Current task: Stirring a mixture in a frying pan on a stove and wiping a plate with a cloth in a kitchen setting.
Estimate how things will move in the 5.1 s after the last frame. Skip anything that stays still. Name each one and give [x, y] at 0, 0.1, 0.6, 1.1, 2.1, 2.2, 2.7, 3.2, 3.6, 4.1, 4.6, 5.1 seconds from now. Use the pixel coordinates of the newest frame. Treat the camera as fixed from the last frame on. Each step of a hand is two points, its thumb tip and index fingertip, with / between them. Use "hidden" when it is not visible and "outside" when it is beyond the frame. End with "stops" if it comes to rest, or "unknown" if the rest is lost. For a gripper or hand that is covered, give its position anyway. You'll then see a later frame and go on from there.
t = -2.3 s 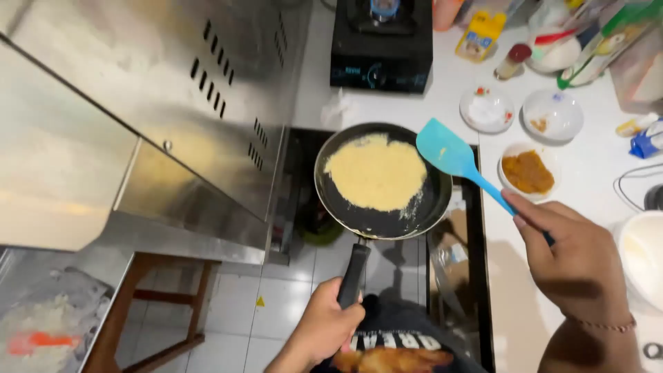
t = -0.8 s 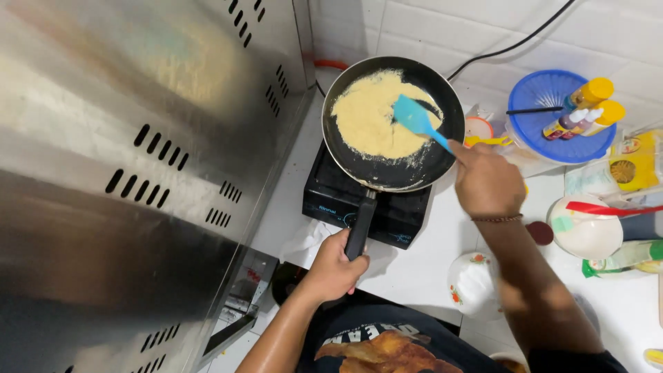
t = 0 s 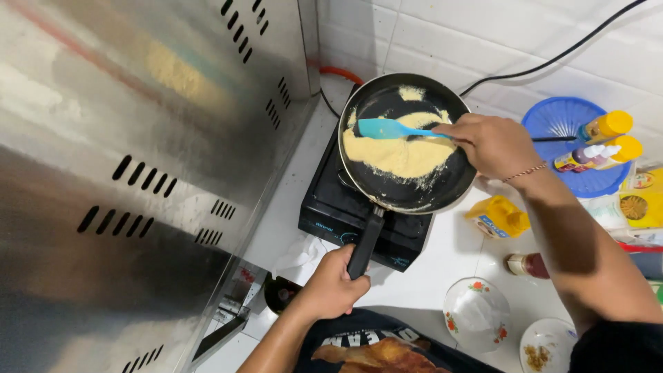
black frying pan: [407, 146] [409, 146] [403, 137] [391, 140] [386, 153] [379, 170] [382, 146] [394, 166] [390, 163] [395, 163] [393, 158] [386, 157]
blue silicone spatula: [400, 131] [414, 106] [407, 154] [426, 163] [407, 162] [451, 158] [560, 176] [505, 191] [451, 160] [394, 136] [385, 159] [401, 171]
left hand: [365, 279]/[361, 275] [365, 280]/[361, 276] [367, 270]/[361, 269] [361, 275]/[355, 273] [356, 286]/[353, 283] [351, 313]/[346, 306] [351, 283]/[344, 283] [350, 303]/[346, 298] [353, 305]/[344, 303] [342, 307]/[336, 302] [338, 305]/[332, 300] [342, 295]/[337, 292]
right hand: [458, 139]/[433, 129] [468, 119]/[445, 111] [451, 180]/[431, 162] [474, 178]/[454, 170] [452, 183]/[433, 173] [493, 203]/[478, 177] [579, 251]/[592, 219] [543, 265]/[533, 224] [473, 216]/[467, 181] [446, 161]/[423, 147] [450, 166]/[419, 157] [470, 189]/[435, 177]

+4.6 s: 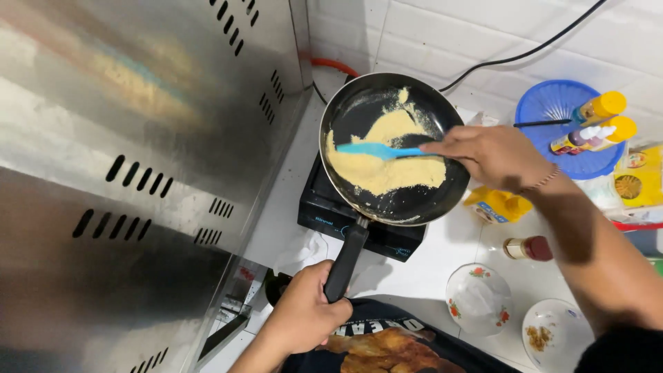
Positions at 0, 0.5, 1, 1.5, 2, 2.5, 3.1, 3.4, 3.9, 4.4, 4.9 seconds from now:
black frying pan: [395, 151] [389, 149] [389, 141] [402, 121] [389, 114] [386, 157] [388, 133] [399, 167] [398, 152] [389, 168] [383, 171]
blue silicone spatula: [385, 152] [401, 164] [455, 147] [461, 132] [453, 153] [424, 159] [522, 159] [505, 164] [458, 124] [396, 147] [418, 152]
left hand: [345, 302]/[339, 298] [349, 292]/[344, 290] [350, 286]/[343, 284] [360, 272]/[352, 270] [365, 259]/[354, 259] [349, 306]/[343, 304] [346, 292]/[346, 284] [348, 314]/[343, 311] [352, 311]/[348, 304] [342, 316]/[336, 313] [340, 318]/[337, 316]
right hand: [451, 157]/[420, 149] [472, 180]/[437, 169] [515, 190]/[486, 169] [479, 163]/[481, 149] [490, 191]/[475, 171] [470, 205]/[453, 181] [558, 247]/[553, 201] [548, 216]/[532, 190] [496, 171]/[478, 141] [448, 172]/[419, 157] [489, 173]/[452, 158]

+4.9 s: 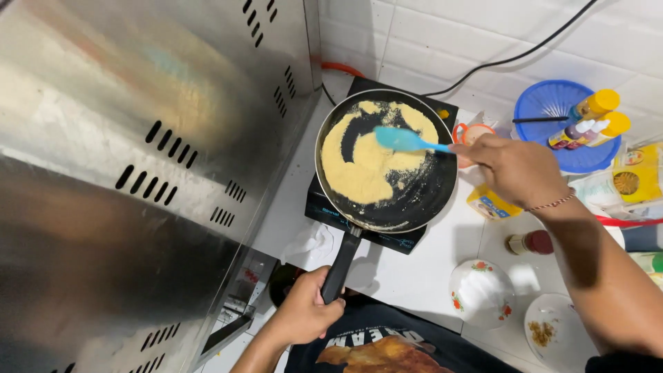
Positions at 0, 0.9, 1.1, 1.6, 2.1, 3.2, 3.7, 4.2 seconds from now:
black frying pan: [386, 163] [395, 142] [402, 124] [402, 118] [408, 117] [392, 142] stops
blue silicone spatula: [420, 144] [452, 129] [428, 154] [589, 149] [619, 182] [633, 210] [629, 213] [552, 182]
left hand: [344, 299]/[341, 297] [367, 286]/[362, 281] [377, 260]/[374, 256] [378, 267]/[375, 259] [385, 252]/[384, 248] [351, 236]/[382, 241] [360, 234]/[356, 250] [335, 237]/[360, 261]
right hand: [487, 163]/[452, 150] [495, 168]/[479, 147] [485, 182]/[465, 166] [607, 223]/[613, 183] [631, 263]/[643, 230] [633, 287]/[650, 255] [629, 284]/[645, 255] [581, 258]/[577, 222]

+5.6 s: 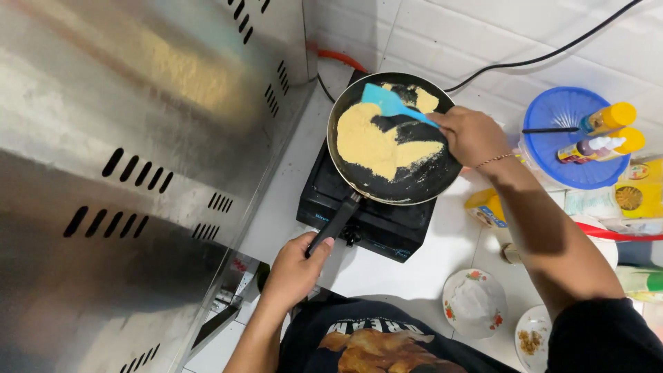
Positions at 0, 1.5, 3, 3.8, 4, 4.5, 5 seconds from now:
blue silicone spatula: [401, 109] [408, 156] [477, 142] [412, 141] [407, 116] [397, 168] [436, 139]
left hand: [329, 240]/[330, 257] [335, 231]/[338, 243] [349, 265]/[353, 260] [336, 251]/[339, 248] [337, 249]/[339, 248] [342, 252]/[344, 244] [342, 252]/[347, 242]
right hand: [443, 128]/[427, 117] [445, 173]/[446, 170] [502, 192]/[494, 168] [463, 166]/[443, 153] [445, 141]/[434, 136] [433, 181]/[433, 188] [474, 155]/[475, 160]

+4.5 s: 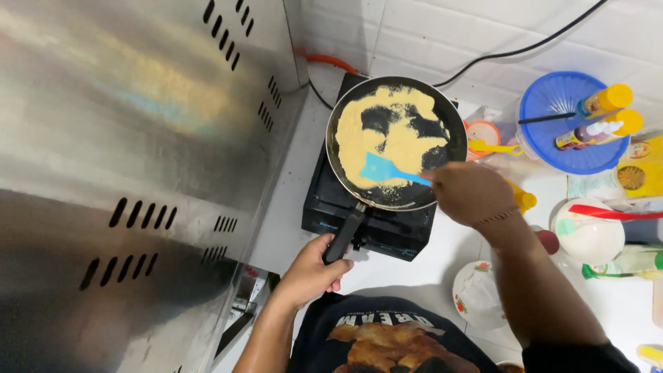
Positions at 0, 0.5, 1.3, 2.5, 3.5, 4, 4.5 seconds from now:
black frying pan: [396, 145] [393, 147] [397, 164] [390, 149] [402, 157] [397, 158] [396, 157]
blue silicone spatula: [395, 173] [431, 141] [463, 169] [469, 130] [468, 138] [426, 115] [388, 144]
left hand: [348, 262]/[349, 252] [348, 261]/[352, 250] [357, 281]/[356, 271] [337, 274]/[339, 266] [342, 278]/[345, 268] stops
right hand: [431, 184]/[432, 189] [470, 155]/[471, 160] [510, 226]/[502, 200] [552, 193]/[523, 154] [537, 172]/[499, 144] [469, 144]/[447, 130] [437, 155]/[413, 144]

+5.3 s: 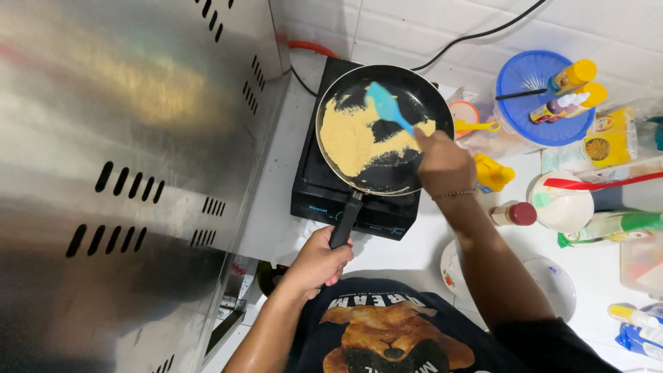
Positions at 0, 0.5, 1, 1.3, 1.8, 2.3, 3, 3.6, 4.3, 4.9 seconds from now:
blue silicone spatula: [396, 116] [413, 134] [423, 157] [433, 134] [411, 100] [371, 135] [385, 137] [421, 124] [411, 145] [381, 159]
left hand: [348, 256]/[352, 247] [351, 255]/[353, 247] [360, 258]/[361, 251] [357, 258]/[359, 251] [333, 243]/[332, 231] [327, 239]/[322, 223] [339, 251]/[341, 245] stops
right hand: [428, 147]/[415, 132] [453, 169]/[436, 157] [455, 199]/[441, 175] [461, 164]/[450, 149] [456, 118]/[434, 108] [428, 121]/[399, 123] [427, 153]/[407, 146] [451, 141]/[434, 135] [458, 153]/[440, 148] [432, 162]/[425, 161]

